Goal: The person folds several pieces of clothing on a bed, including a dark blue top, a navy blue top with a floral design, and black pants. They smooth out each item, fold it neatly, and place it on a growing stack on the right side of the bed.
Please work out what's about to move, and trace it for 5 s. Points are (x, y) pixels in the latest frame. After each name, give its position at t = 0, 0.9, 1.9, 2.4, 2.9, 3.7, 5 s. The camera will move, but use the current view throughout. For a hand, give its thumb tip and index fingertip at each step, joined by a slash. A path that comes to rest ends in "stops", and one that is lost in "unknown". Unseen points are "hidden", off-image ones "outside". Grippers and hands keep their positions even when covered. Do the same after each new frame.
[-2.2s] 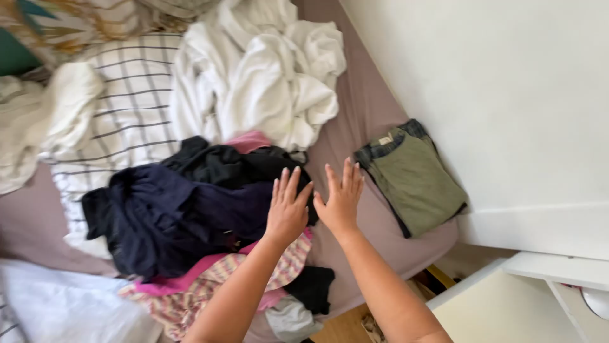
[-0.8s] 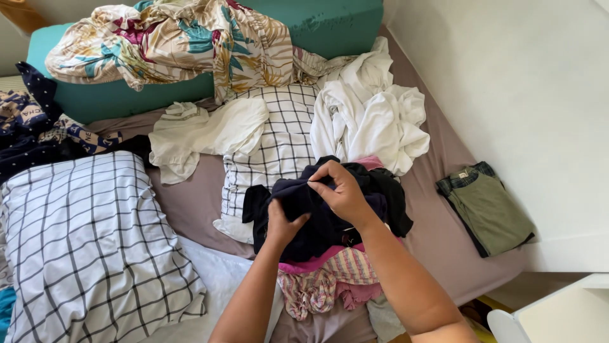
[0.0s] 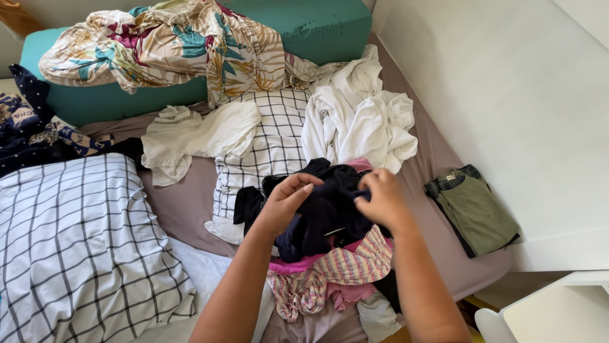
navy top with silver studded print: (328, 208) (318, 198) (319, 218) (304, 189) (327, 205) (305, 200) (320, 240)
left hand: (311, 187)/(320, 186) (316, 210)/(314, 190) (326, 204)/(322, 165) (200, 150)/(203, 148) (285, 192)/(300, 180) (293, 163)/(305, 148) (251, 235)/(256, 212)
right hand: (360, 194)/(363, 179) (333, 200)/(323, 197) (332, 192)/(325, 168) (381, 200)/(380, 190) (371, 180)/(373, 164) (329, 228)/(330, 219) (397, 234)/(390, 227)

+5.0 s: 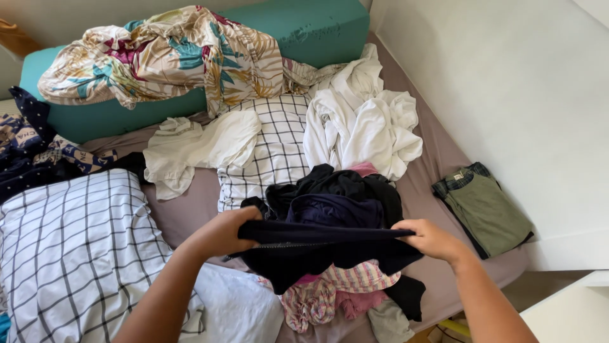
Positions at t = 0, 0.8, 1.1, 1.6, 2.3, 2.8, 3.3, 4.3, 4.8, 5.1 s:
navy top with silver studded print: (324, 248) (309, 247) (314, 221) (351, 136) (319, 203) (325, 190) (322, 191) (323, 194) stops
left hand: (253, 246)/(257, 223) (229, 244)/(242, 231) (231, 208)/(233, 201) (223, 150)/(218, 143) (234, 258)/(243, 256) (273, 211)/(262, 213) (261, 228)/(261, 229) (239, 231)/(239, 230) (229, 228)/(227, 218) (266, 196)/(267, 188)
right hand: (402, 238)/(394, 231) (412, 243)/(405, 231) (412, 193)/(405, 182) (459, 148)/(464, 137) (411, 246)/(404, 241) (398, 206)/(399, 201) (411, 212)/(413, 211) (418, 228)/(426, 223) (399, 213)/(405, 205) (367, 181)/(368, 176)

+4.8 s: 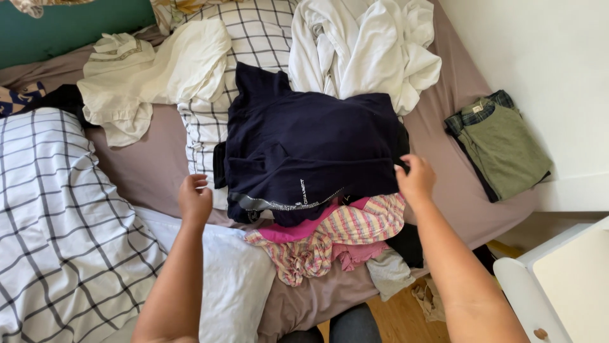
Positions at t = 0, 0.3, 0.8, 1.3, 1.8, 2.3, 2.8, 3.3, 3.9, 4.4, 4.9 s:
navy top with silver studded print: (312, 151) (312, 151) (322, 158) (319, 161) (314, 152) (323, 158) (322, 157) (317, 164) (315, 166) (319, 164) (329, 170)
left hand: (205, 190)/(201, 178) (245, 152)/(246, 142) (259, 122)/(248, 111) (254, 115)/(247, 113) (235, 114)/(225, 112) (259, 114)/(241, 110) (237, 113)/(234, 126) (224, 157)/(212, 153) (223, 177)/(213, 165) (309, 176)/(308, 150) (326, 191)/(327, 160)
right hand: (400, 166)/(408, 157) (366, 131)/(368, 125) (370, 111)/(362, 104) (372, 113)/(373, 109) (388, 107)/(397, 105) (407, 117)/(411, 112) (401, 121)/(403, 117) (435, 140)/(439, 134) (428, 155)/(433, 150) (393, 152)/(389, 158) (412, 153)/(400, 134)

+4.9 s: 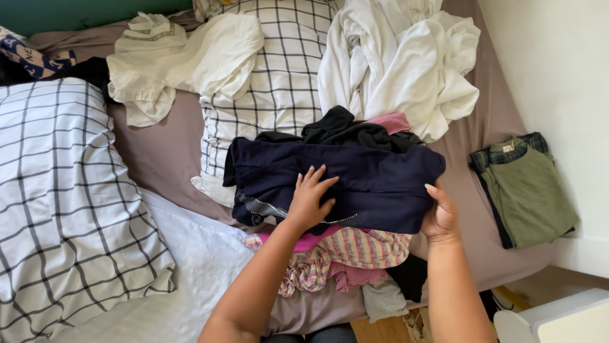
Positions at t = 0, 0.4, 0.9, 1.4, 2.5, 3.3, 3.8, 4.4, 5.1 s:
navy top with silver studded print: (338, 185) (283, 173) (280, 179) (282, 174) (508, 193) (493, 193) (495, 193) (520, 191) (520, 191)
left hand: (331, 207)/(337, 176) (226, 165)/(245, 161) (241, 179)/(226, 164) (282, 188)/(282, 183) (445, 140)/(485, 137) (453, 164)/(432, 170) (448, 177)/(431, 154) (450, 192)/(445, 159) (317, 186)/(319, 163)
right hand: (428, 187)/(418, 164) (276, 168)/(290, 129) (316, 180)/(329, 168) (306, 159)/(311, 148) (556, 227)/(554, 223) (494, 236)/(502, 229) (490, 234)/(498, 231) (474, 206)/(500, 190) (354, 189)/(366, 158)

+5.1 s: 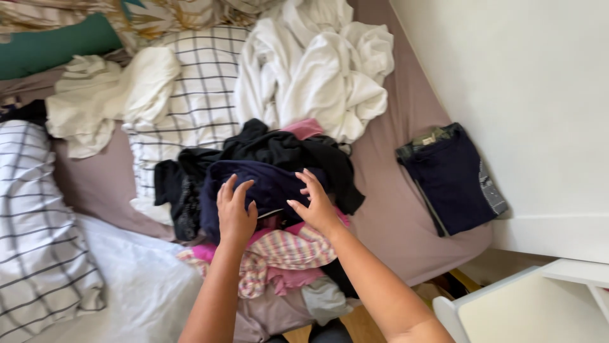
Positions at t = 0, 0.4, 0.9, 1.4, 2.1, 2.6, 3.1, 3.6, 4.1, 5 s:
navy top with red flower: (262, 193) (256, 199) (204, 221) (207, 271) (234, 219) (230, 221) (234, 224) (251, 243) (251, 226) (255, 87)
left hand: (253, 203)/(250, 181) (239, 223)/(240, 202) (228, 213)/(206, 191) (241, 246)/(229, 230) (177, 181)/(180, 180) (127, 176)/(131, 174) (135, 181)/(135, 182) (179, 230)/(189, 221) (138, 207)/(141, 210) (22, 82)/outside
right hand: (290, 203)/(299, 172) (288, 203)/(302, 176) (203, 224)/(201, 213) (253, 240)/(257, 206) (307, 188)/(315, 176) (362, 184)/(360, 181) (363, 184)/(364, 178) (323, 223)/(324, 195) (374, 209)/(374, 196) (551, 79)/(540, 60)

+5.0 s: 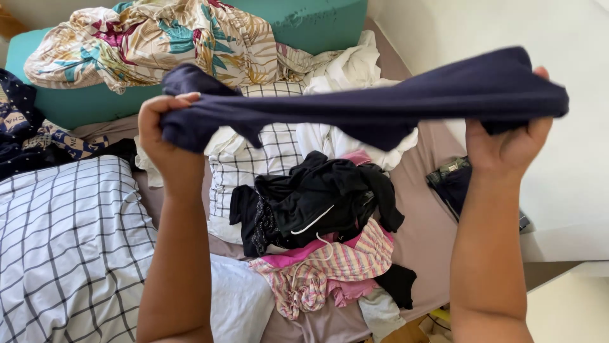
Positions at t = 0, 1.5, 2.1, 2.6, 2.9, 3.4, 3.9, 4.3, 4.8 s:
navy top with red flower: (362, 107) (315, 174) (309, 174) (314, 180) (316, 181) (315, 180) (315, 180) (315, 180) (319, 187)
left hand: (205, 108)/(182, 105) (258, 194)/(237, 197) (217, 193)/(213, 188) (233, 208)/(219, 192) (224, 208)/(223, 190) (224, 218)/(216, 196) (275, 200)/(278, 199) (269, 165)/(275, 161) (268, 164)/(269, 158)
right hand: (546, 99)/(537, 88) (374, 196)/(382, 191) (393, 187)/(395, 182) (396, 198)/(400, 205) (408, 205)/(413, 212) (395, 198)/(401, 195) (356, 184)/(355, 182) (362, 146)/(356, 138) (366, 153)/(363, 143)

